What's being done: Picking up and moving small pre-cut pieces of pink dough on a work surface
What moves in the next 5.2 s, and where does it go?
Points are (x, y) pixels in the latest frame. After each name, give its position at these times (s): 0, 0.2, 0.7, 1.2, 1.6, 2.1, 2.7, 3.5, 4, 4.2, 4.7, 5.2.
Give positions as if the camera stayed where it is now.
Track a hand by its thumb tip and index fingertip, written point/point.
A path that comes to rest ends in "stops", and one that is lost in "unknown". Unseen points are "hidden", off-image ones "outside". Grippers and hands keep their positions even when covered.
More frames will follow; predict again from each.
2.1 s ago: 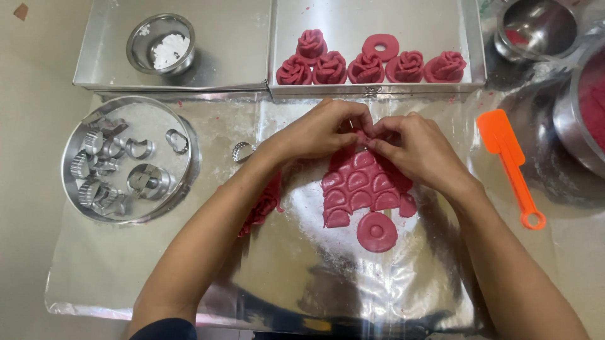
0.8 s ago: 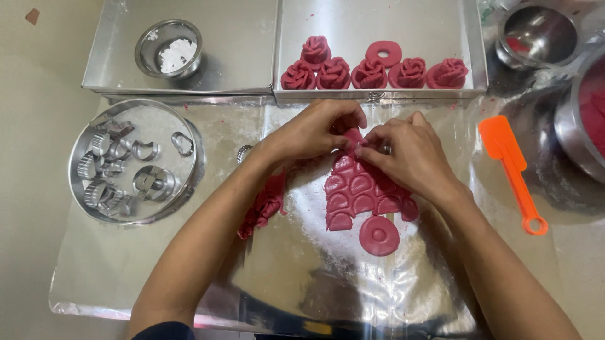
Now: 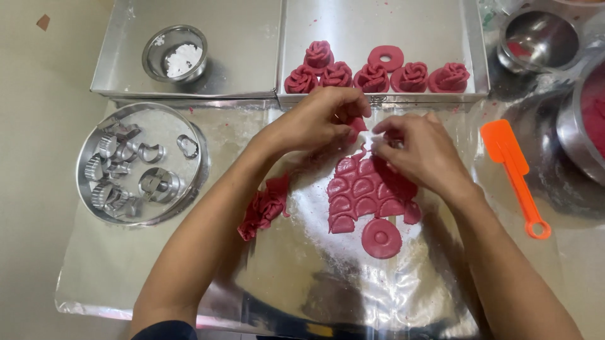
pink half-round dough piece: (357, 124) (368, 120) (372, 122) (375, 121) (372, 128) stops
left hand: (352, 133)/(368, 118) (362, 128)/(383, 104) (369, 132)/(392, 104) (366, 122)/(381, 96) (365, 127)/(377, 106) (374, 126)/(380, 113) (334, 163)/(335, 157) (343, 166)/(344, 162) (341, 163)/(350, 162) (343, 168)/(350, 166) (342, 163)/(350, 167) (340, 160)/(349, 158)
right hand: (373, 148)/(372, 133) (378, 130)/(377, 105) (383, 127)/(382, 125) (384, 123)/(384, 121) (392, 126)/(387, 123) (391, 125)/(385, 121) (392, 157)/(385, 148) (371, 163)/(363, 154) (372, 169)/(365, 165) (371, 171)/(365, 164) (364, 173)/(364, 166) (366, 179)/(366, 171)

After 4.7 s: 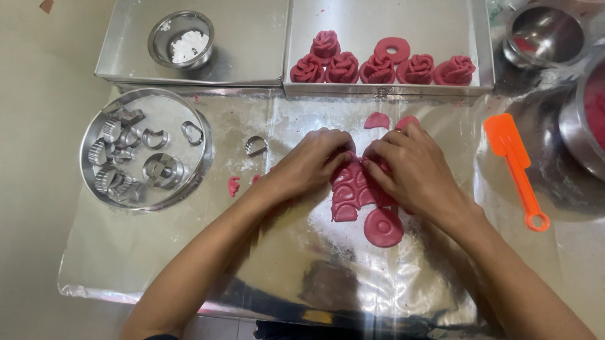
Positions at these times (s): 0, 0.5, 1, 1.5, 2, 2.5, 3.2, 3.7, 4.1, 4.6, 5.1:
pink half-round dough piece: (350, 155) (346, 153) (350, 154) (354, 122) stops
left hand: (347, 153)/(355, 158) (346, 150)/(354, 148) (344, 161)/(357, 147) (355, 129)/(362, 123) (354, 134)/(357, 128) (354, 169)/(349, 164) (353, 159)/(360, 161) (352, 172)/(359, 162) (324, 198)/(332, 181) (249, 217)/(262, 202) (307, 190)/(320, 189)
right hand: (369, 164)/(369, 157) (371, 169)/(371, 162) (373, 171)/(373, 164) (371, 172)/(372, 165) (374, 169)/(375, 163) (373, 165)/(370, 157) (380, 166)/(381, 154) (380, 169)/(382, 155) (349, 192)/(346, 173) (270, 205)/(259, 195) (419, 165)/(415, 157)

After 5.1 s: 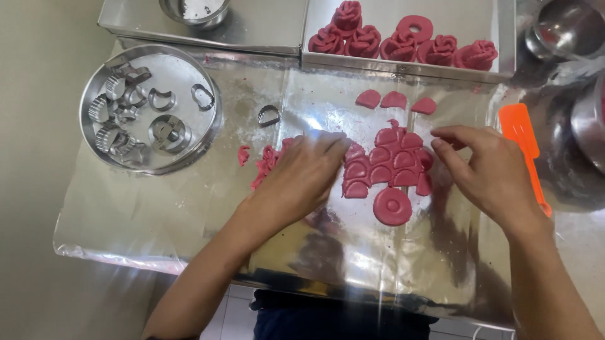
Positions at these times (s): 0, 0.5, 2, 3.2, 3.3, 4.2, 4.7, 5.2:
pink half-round dough piece: (354, 152) (359, 152) (343, 108) stops
pink half-round dough piece: (386, 137) (386, 137) (386, 137) (390, 136) (390, 137) (390, 135) (386, 121) (401, 117)
left hand: (324, 162)/(338, 160) (351, 156)/(359, 149) (335, 100)/(353, 102) (386, 140)/(396, 126) (386, 139)/(395, 127) (393, 139)/(398, 126) (389, 118)/(394, 106) (400, 117)/(418, 108)
right hand: (437, 144)/(433, 136) (447, 144)/(442, 138) (443, 152)/(440, 150) (406, 144)/(405, 133) (406, 144)/(405, 132) (410, 147)/(410, 131) (416, 149)/(414, 134) (414, 151)/(414, 138)

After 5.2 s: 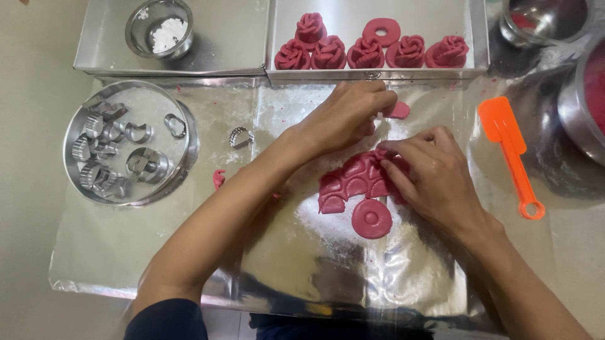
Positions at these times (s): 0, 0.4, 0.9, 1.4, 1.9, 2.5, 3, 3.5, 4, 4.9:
pink half-round dough piece: (382, 149) (382, 149) (382, 149) (382, 149) (382, 149) (382, 149) (382, 149) (386, 147) (395, 144) (402, 130)
left hand: (368, 126)/(383, 116) (365, 159)/(375, 149) (369, 152)/(372, 150) (370, 146)/(374, 139) (364, 146)/(376, 133) (359, 169)/(360, 155) (272, 186)/(268, 168) (361, 148)/(366, 144) (387, 149)/(397, 128) (379, 152)/(389, 142)
right hand: (384, 160)/(382, 148) (382, 155)/(378, 140) (387, 153)/(386, 134) (387, 149)/(390, 127) (388, 147)/(391, 126) (371, 161)/(359, 149) (388, 154)/(381, 140) (384, 150)/(389, 142) (397, 152)/(394, 142) (412, 124)/(420, 123)

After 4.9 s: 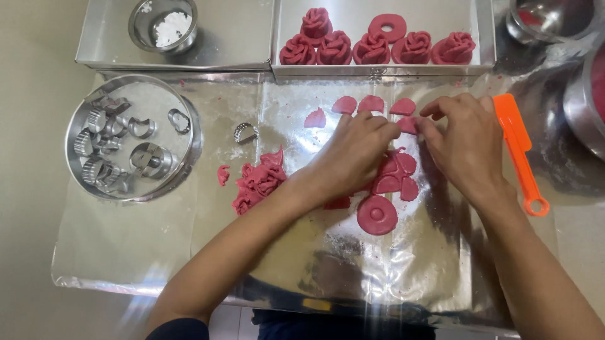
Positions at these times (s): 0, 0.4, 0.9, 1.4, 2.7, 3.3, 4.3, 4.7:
pink half-round dough piece: hidden hidden hidden (355, 152) (335, 133) stops
pink crescent-like dough piece: (406, 163) (408, 164) (410, 165) (412, 166) hidden hidden (358, 168) (358, 163)
left hand: (386, 148)/(395, 137) (394, 165)/(401, 153) (399, 153)/(408, 147) (356, 155)/(364, 149) (316, 195)/(336, 160) (336, 181)/(349, 161) stops
right hand: (419, 120)/(427, 119) (412, 167)/(409, 154) (407, 167)/(412, 158) (413, 166)/(415, 164) (370, 171)/(354, 154) (370, 173)/(357, 157) (358, 176)/(355, 167) (360, 168)/(368, 166)

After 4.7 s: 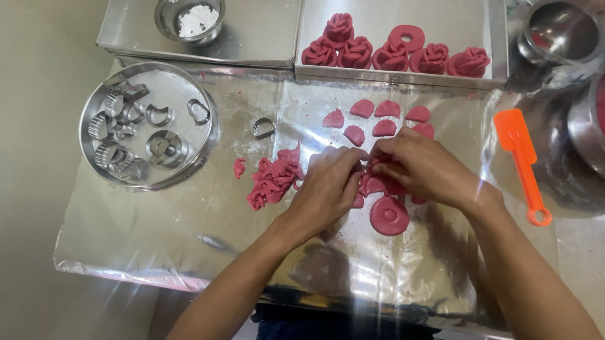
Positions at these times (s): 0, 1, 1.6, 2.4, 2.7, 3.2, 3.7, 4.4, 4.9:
pink crescent-like dough piece: (377, 164) (445, 125) stops
left hand: (356, 179)/(367, 162) (369, 173)/(373, 164) (366, 163)/(370, 147) (353, 171)/(362, 156) (350, 163)/(364, 156) (341, 174)/(348, 179) (339, 182)/(341, 179) (282, 180)/(287, 176) (247, 181)/(262, 172)
right hand: (377, 170)/(384, 169) (446, 122)/(449, 124) (365, 179)/(370, 174) (363, 181)/(360, 173) (370, 178)/(365, 172) (369, 176)/(366, 170) (369, 180)/(366, 172) (371, 172)/(366, 160) (290, 174)/(296, 172)

